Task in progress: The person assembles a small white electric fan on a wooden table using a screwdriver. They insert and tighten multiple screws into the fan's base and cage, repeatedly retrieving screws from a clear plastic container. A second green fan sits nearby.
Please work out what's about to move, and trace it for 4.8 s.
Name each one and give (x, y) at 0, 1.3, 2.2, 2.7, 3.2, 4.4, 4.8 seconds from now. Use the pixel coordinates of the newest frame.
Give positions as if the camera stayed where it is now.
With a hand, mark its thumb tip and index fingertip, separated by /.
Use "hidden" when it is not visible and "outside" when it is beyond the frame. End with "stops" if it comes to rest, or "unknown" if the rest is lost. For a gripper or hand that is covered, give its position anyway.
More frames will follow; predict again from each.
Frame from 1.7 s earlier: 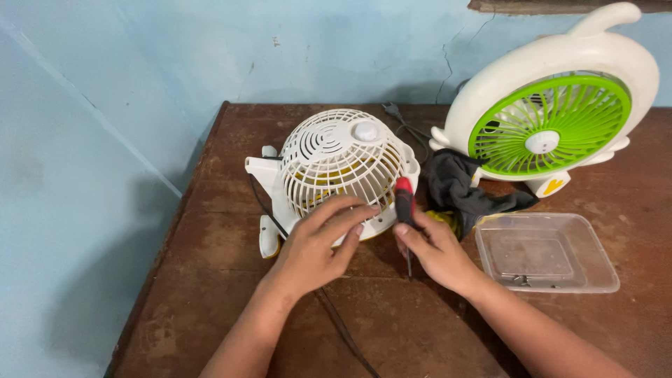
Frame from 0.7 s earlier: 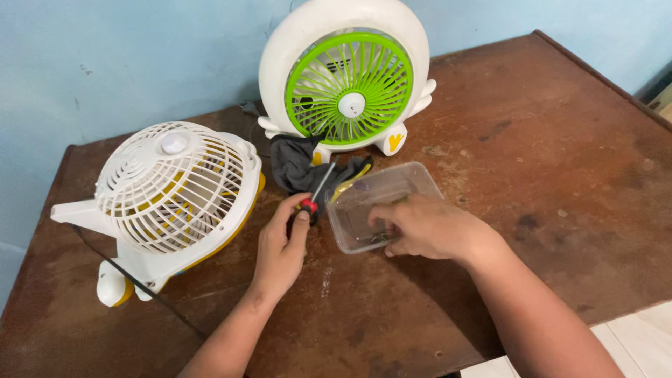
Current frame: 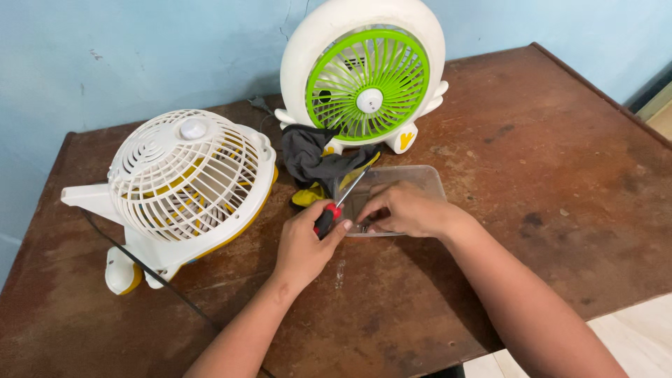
red and black screwdriver: (333, 211) (312, 211) (314, 211) (313, 212) (320, 216) (322, 217) (326, 221)
clear plastic container: (391, 200) (381, 209) stops
small metal screw: hidden hidden hidden (353, 159) (364, 174) (367, 179) hidden
left hand: (349, 222)/(334, 208) (322, 214)/(318, 193) (323, 214)/(318, 196) (323, 216)/(318, 196) (327, 218)/(327, 196) (329, 223)/(329, 199) (334, 227)/(333, 204)
right hand: (374, 234)/(364, 222) (369, 208)/(364, 198) (376, 204)/(366, 197) (361, 154)/(357, 148) (375, 171)/(366, 165) (374, 183)/(370, 173) (354, 204)/(352, 194)

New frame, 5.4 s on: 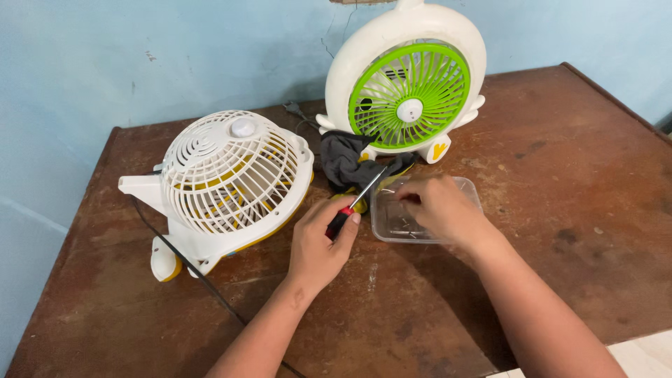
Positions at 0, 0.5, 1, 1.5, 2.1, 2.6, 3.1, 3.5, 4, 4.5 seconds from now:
red and black screwdriver: (345, 212) (347, 215) (346, 218) (333, 209) (331, 207) (331, 207) (326, 207) (294, 197) (226, 186) (213, 173)
small metal screw: hidden hidden hidden (400, 195) (395, 193) (394, 193) (385, 197) (362, 213) (300, 213) hidden
left hand: (356, 215)/(351, 199) (357, 221)/(352, 203) (355, 222)/(355, 202) (340, 221)/(357, 200) (335, 219)/(357, 198) (334, 221)/(356, 199) (322, 221)/(352, 196) (311, 217)/(324, 200) (250, 197)/(182, 143) (226, 178)/(170, 134)
right hand: (404, 205)/(397, 196) (405, 221)/(397, 213) (398, 212)/(393, 203) (407, 201)/(411, 190) (406, 199)/(406, 189) (403, 195)/(404, 187) (393, 202)/(391, 193) (367, 218)/(366, 210) (305, 217)/(304, 207) (274, 226)/(272, 213)

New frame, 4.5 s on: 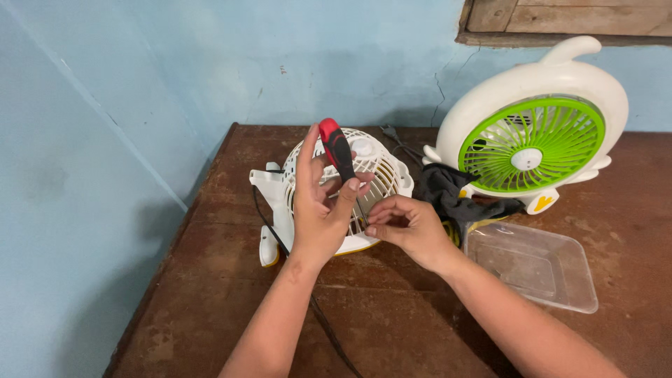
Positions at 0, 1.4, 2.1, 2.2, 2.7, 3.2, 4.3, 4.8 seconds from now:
red and black screwdriver: (345, 171) (374, 181) (401, 209) (405, 208) (407, 219) (407, 209) stops
left hand: (358, 178)/(316, 129) (381, 198)/(359, 149) (394, 230)/(398, 189) (395, 229)/(390, 195) (395, 238)/(398, 214) (400, 229)/(390, 202) (403, 231)/(395, 208) (395, 231)/(397, 213)
right hand: (371, 231)/(371, 218) (389, 206)/(386, 201) (402, 215)/(397, 193) (403, 213)/(404, 188) (415, 226)/(406, 202) (395, 188)/(417, 193) (398, 197)/(428, 193) (409, 213)/(399, 194)

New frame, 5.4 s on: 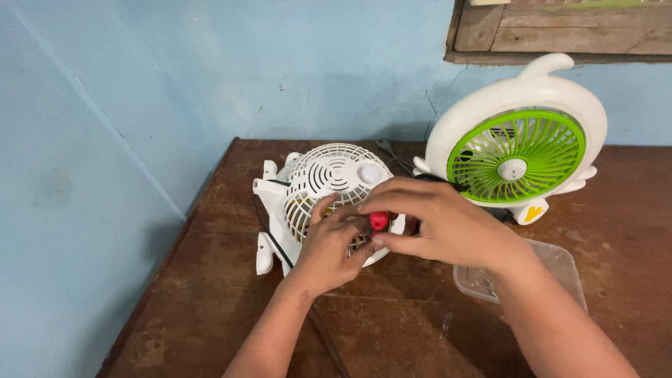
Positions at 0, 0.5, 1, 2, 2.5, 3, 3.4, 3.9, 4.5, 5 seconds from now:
left hand: (380, 244)/(373, 232) (392, 247)/(372, 227) (387, 247)/(385, 228) (385, 246)/(377, 230) (374, 247)/(380, 217) (393, 248)/(376, 218) (382, 251)/(379, 225) (382, 245)/(373, 223) (385, 251)/(377, 226) (379, 251)/(379, 238)
right hand: (382, 243)/(369, 214) (380, 237)/(384, 215) (391, 237)/(378, 218) (385, 236)/(392, 214) (386, 243)/(388, 217) (367, 228)/(387, 221) (390, 256)/(375, 229) (366, 242)/(382, 223) (397, 239)/(380, 217) (387, 242)/(373, 221)

